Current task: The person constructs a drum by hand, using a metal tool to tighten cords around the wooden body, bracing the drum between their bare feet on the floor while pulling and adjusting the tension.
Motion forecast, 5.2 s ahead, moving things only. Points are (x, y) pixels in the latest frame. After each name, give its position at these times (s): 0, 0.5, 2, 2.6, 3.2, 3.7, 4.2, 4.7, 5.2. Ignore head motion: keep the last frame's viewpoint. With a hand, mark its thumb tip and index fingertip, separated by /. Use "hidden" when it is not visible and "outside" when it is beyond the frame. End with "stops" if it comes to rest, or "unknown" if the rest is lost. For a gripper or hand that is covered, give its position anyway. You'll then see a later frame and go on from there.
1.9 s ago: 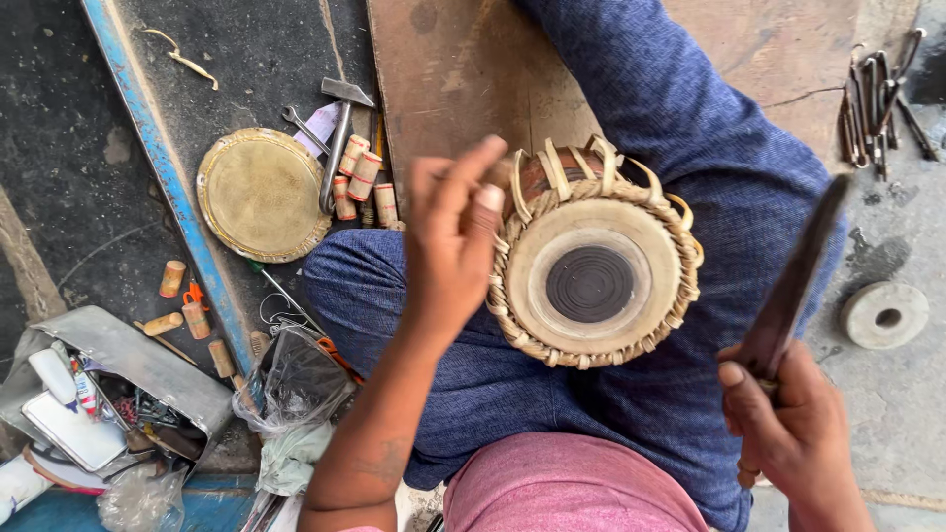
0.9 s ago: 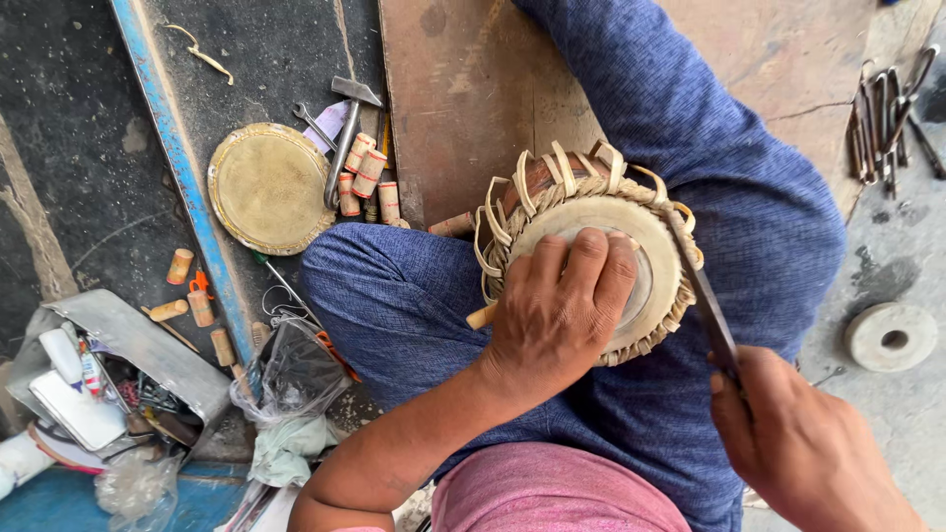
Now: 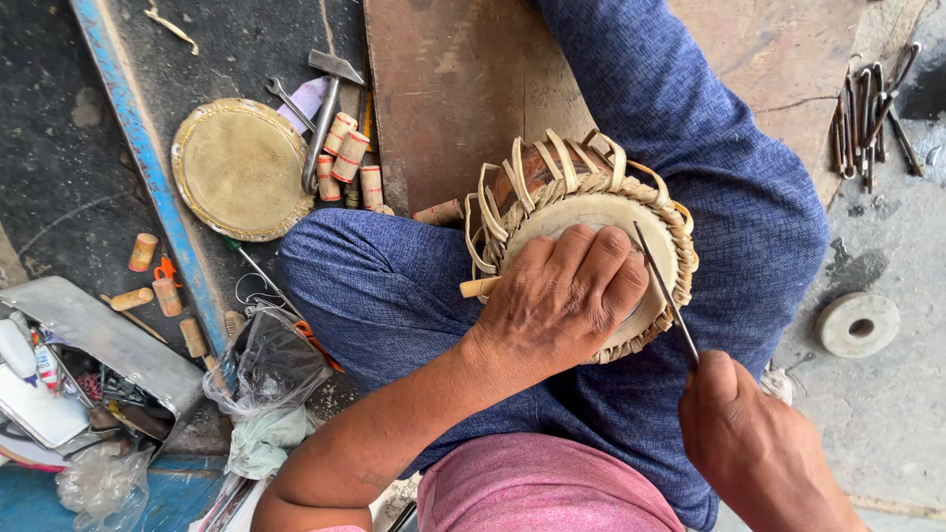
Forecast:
long knife with yellow handle: (677, 322) (671, 337) (711, 331) (722, 328) (726, 330) (692, 313) (677, 313) (662, 347) (729, 267)
flat wooden stick: (477, 288) (483, 278) hidden (481, 329) (478, 312) (476, 304) (477, 295) (473, 274) hidden
left hand: (632, 283)/(628, 254) (637, 297)/(631, 268) (505, 215)/(504, 184) (609, 274)/(607, 256) (611, 277)/(618, 239) (623, 280)/(620, 250) (628, 282)/(621, 252) (616, 288)/(621, 263) (517, 191)/(532, 159)
right hand: (688, 391)/(709, 387) (660, 399)/(689, 396) (699, 385)/(712, 363) (710, 390)/(711, 368) (719, 391)/(720, 357) (699, 377)/(714, 346) (685, 377)/(710, 374) (665, 412)/(673, 403) (657, 311)/(678, 300)

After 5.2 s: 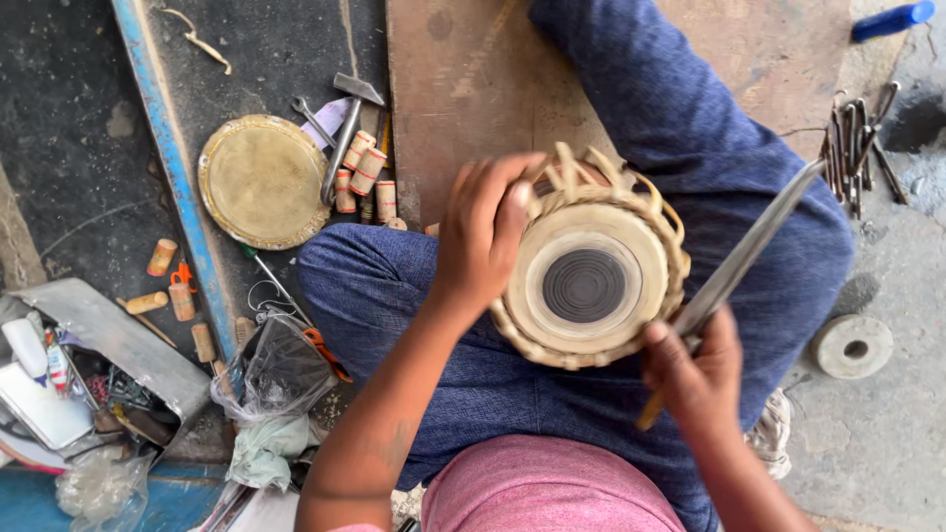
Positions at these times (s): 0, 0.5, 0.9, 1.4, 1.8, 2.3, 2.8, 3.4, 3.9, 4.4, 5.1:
long knife with yellow handle: (724, 284) (725, 328) (706, 328) (756, 207) (700, 303) (748, 212) (713, 292) (717, 319) (380, 318) (310, 230) (297, 257)
metal hammer with hooked handle: (343, 136) (343, 136) (343, 136) (343, 136) (343, 136) (343, 136) (343, 136) (343, 136) (343, 136) (343, 136) (350, 103)
flat wooden stick: hidden hidden hidden hidden (478, 262) (494, 279) (494, 293) (359, 304) (234, 313) (219, 288) (199, 256)
left hand: (526, 196)/(542, 168) (512, 258)/(497, 235) (523, 251)/(494, 265) (540, 332)/(526, 334) (506, 254)/(490, 217) (533, 269)/(498, 255) (530, 289)/(498, 276) (508, 309)/(488, 287) (252, 317)/(270, 316) (290, 193)/(249, 176) (355, 133)/(341, 121)
right hand: (655, 324)/(676, 315) (707, 380)/(732, 386) (702, 401)/(701, 393) (693, 254)/(716, 257) (692, 354)/(716, 364) (693, 259)/(703, 264) (711, 354)/(727, 369) (702, 401)/(689, 388) (503, 441)/(499, 381) (544, 404)/(543, 365) (557, 455)/(552, 420)

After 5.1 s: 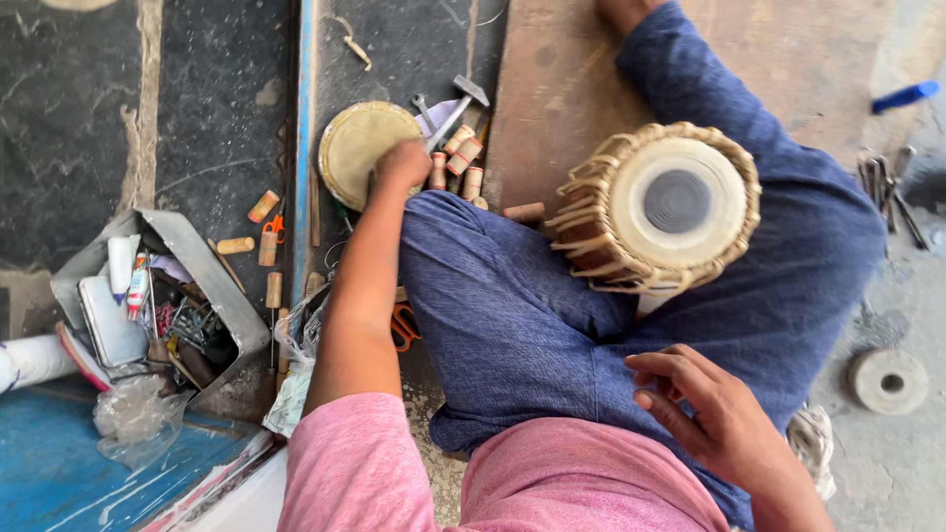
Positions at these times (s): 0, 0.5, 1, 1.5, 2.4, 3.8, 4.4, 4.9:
laced wooden tabla drum: (658, 210) (658, 210) (606, 115) (624, 82) (651, 85) (598, 101) (605, 86) (603, 97)
metal hammer with hooked handle: (449, 121) (438, 222) (595, 319) (608, 267) (616, 274) (583, 259) (672, 199) (663, 247)
left hand: (434, 162)/(423, 153) (400, 187)/(365, 200) (575, 251)/(565, 265) (579, 229)/(572, 233) (576, 82)/(546, 94) (663, 68)/(656, 26) (668, 64)/(661, 17) (654, 62)/(658, 31)
right hand: (641, 398)/(635, 365) (685, 331)/(748, 279) (610, 45)/outside (681, 12)/outside (713, 99)/(721, 76) (601, 276)/(603, 266) (652, 201)/(656, 211) (656, 244)/(652, 255)

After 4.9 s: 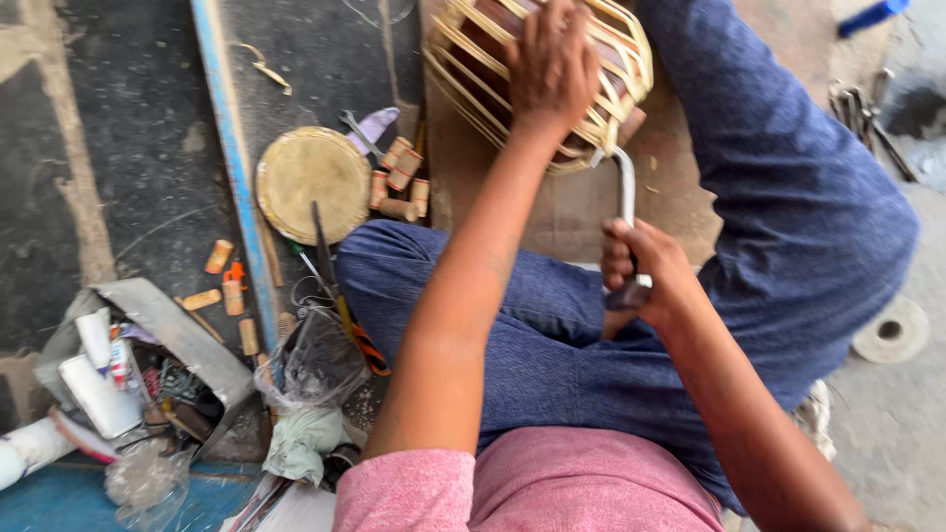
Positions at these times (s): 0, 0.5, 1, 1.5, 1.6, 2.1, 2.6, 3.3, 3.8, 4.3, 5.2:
laced wooden tabla drum: (535, 77) (533, 77) (530, 56) (532, 54) (530, 61) (536, 62) (555, 33) (552, 31) (552, 32) (549, 33) (555, 27)
metal hammer with hooked handle: (627, 222) (687, 290) (785, 169) (607, 275) (602, 268) (608, 245) stops
left hand: (583, 30)/outside (603, 22)/(574, 11) (536, 79)/(482, 24) (531, 69)/(488, 17) (534, 74)/(489, 17) (612, 120)/(597, 30) (655, 46)/outside (649, 31)/outside (646, 26)/outside (641, 24)/outside (634, 82)/(599, 44)
right hand: (612, 223)/(610, 234) (682, 306)/(668, 294) (760, 164)/(744, 152) (608, 261)/(601, 248) (605, 257)/(595, 247) (634, 131)/(650, 101) (658, 80)/(680, 83) (655, 70)/(670, 71) (651, 83)/(659, 70) (664, 62)/(670, 63) (647, 64)/(660, 67)

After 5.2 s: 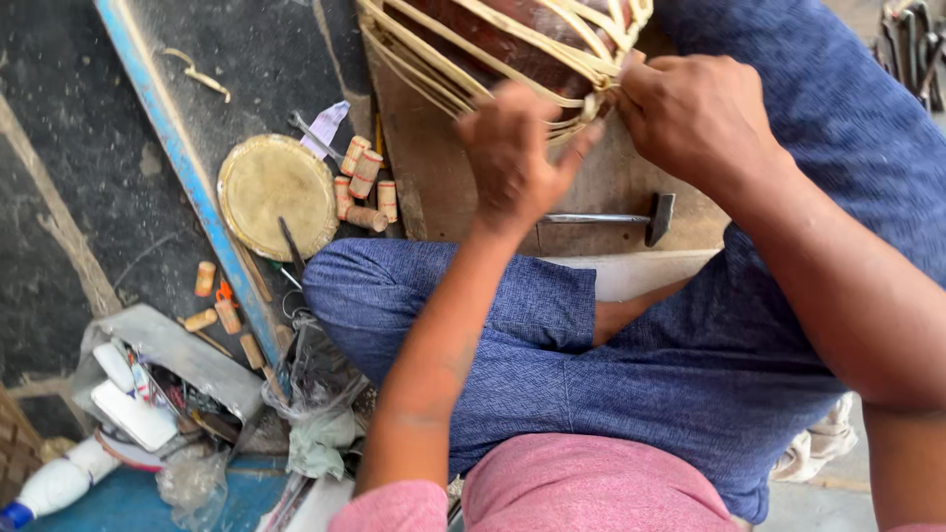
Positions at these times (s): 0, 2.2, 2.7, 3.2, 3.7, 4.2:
laced wooden tabla drum: (503, 52) hidden outside outside outside outside
metal hammer with hooked handle: (609, 219) (702, 151) outside (659, 123) (643, 113) (634, 179)
right hand: (615, 90)/(634, 86) (691, 209)/(667, 217) (642, 60)/(650, 66) (679, 133)/(663, 124) (650, 120)/(624, 164) (654, 204)/(629, 252)

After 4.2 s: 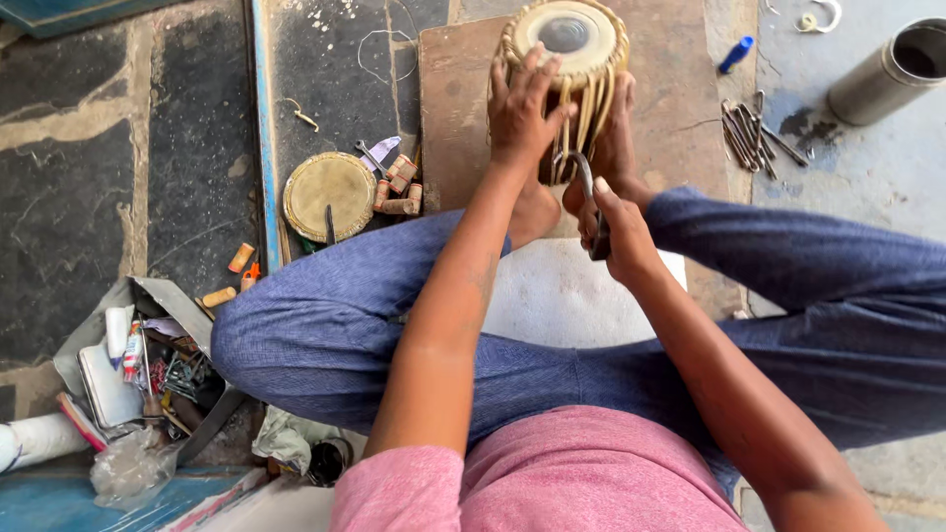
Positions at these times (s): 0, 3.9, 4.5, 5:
laced wooden tabla drum: (565, 81) hidden hidden (567, 156)
metal hammer with hooked handle: (590, 199) (598, 178) (607, 202) (617, 194)
right hand: (601, 186)/(591, 231) (568, 220)/(582, 228) (575, 242)/(601, 256) (568, 240)/(584, 251)

